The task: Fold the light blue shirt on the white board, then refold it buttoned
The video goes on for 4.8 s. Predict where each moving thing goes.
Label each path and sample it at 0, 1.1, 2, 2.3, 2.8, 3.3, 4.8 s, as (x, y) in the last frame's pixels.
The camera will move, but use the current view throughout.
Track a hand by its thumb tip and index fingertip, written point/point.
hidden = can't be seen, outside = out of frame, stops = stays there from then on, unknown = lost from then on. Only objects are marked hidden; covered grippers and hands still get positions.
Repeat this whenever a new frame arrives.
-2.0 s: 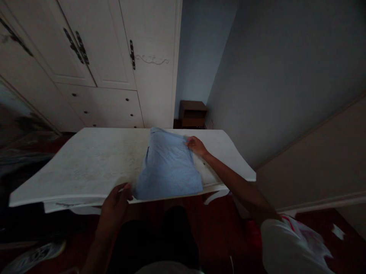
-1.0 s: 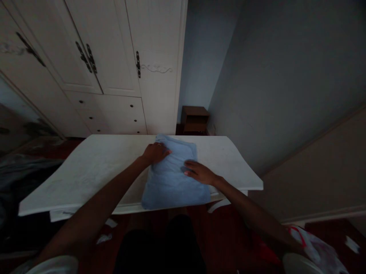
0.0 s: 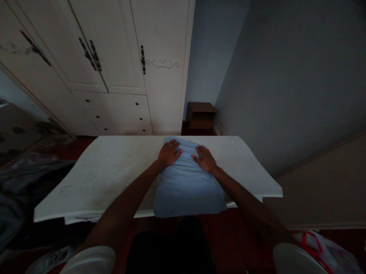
folded light blue shirt: (188, 174) (187, 175) (186, 177) (186, 176) (186, 176) (185, 177) (187, 183)
left hand: (182, 151)/(180, 144) (165, 192)/(157, 205) (160, 212)/(160, 207) (158, 222)/(161, 214) (165, 219)/(167, 210) (169, 235)/(175, 231) (156, 217)/(152, 210)
right hand: (192, 157)/(197, 148) (184, 154)/(187, 144) (166, 144)/(171, 139) (166, 144)/(170, 139) (166, 144)/(170, 139) (166, 143)/(168, 139) (218, 208)/(218, 210)

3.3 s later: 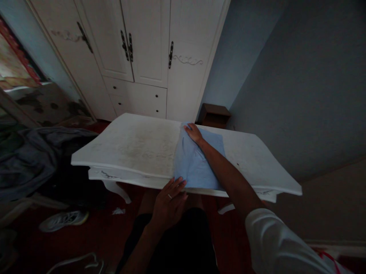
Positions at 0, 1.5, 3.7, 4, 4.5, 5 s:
folded light blue shirt: (200, 156) (204, 158) (200, 168) (202, 167) (237, 158) (248, 159)
left hand: (183, 198)/(190, 195) (173, 181)/(168, 176) (175, 183)/(177, 180) unknown
right hand: (184, 126)/(185, 124) (232, 187)/(231, 190) (213, 146)/(216, 141) (217, 144)/(220, 138) (242, 140)/(244, 135) (253, 140)/(255, 138)

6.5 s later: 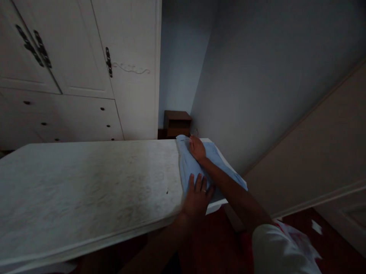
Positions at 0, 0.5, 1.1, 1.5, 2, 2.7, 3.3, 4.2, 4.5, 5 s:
left hand: (212, 201)/(214, 184) (210, 203)/(213, 185) (145, 190)/(149, 187) (93, 189)/(99, 184) stops
right hand: (189, 141)/(188, 136) (214, 178)/(208, 169) (203, 169)/(198, 169) (143, 184)/(145, 188) (144, 187)/(146, 189) (144, 188)/(146, 190) (144, 190)/(146, 191) (161, 208)/(159, 210) (195, 211)/(191, 206) (195, 201)/(193, 203)

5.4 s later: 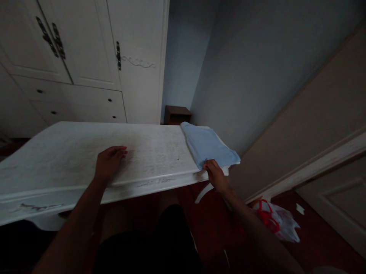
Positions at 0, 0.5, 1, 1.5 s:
right hand: (206, 167)/(202, 168) (203, 170)/(199, 169) (208, 169)/(202, 168) (200, 163)/(201, 166)

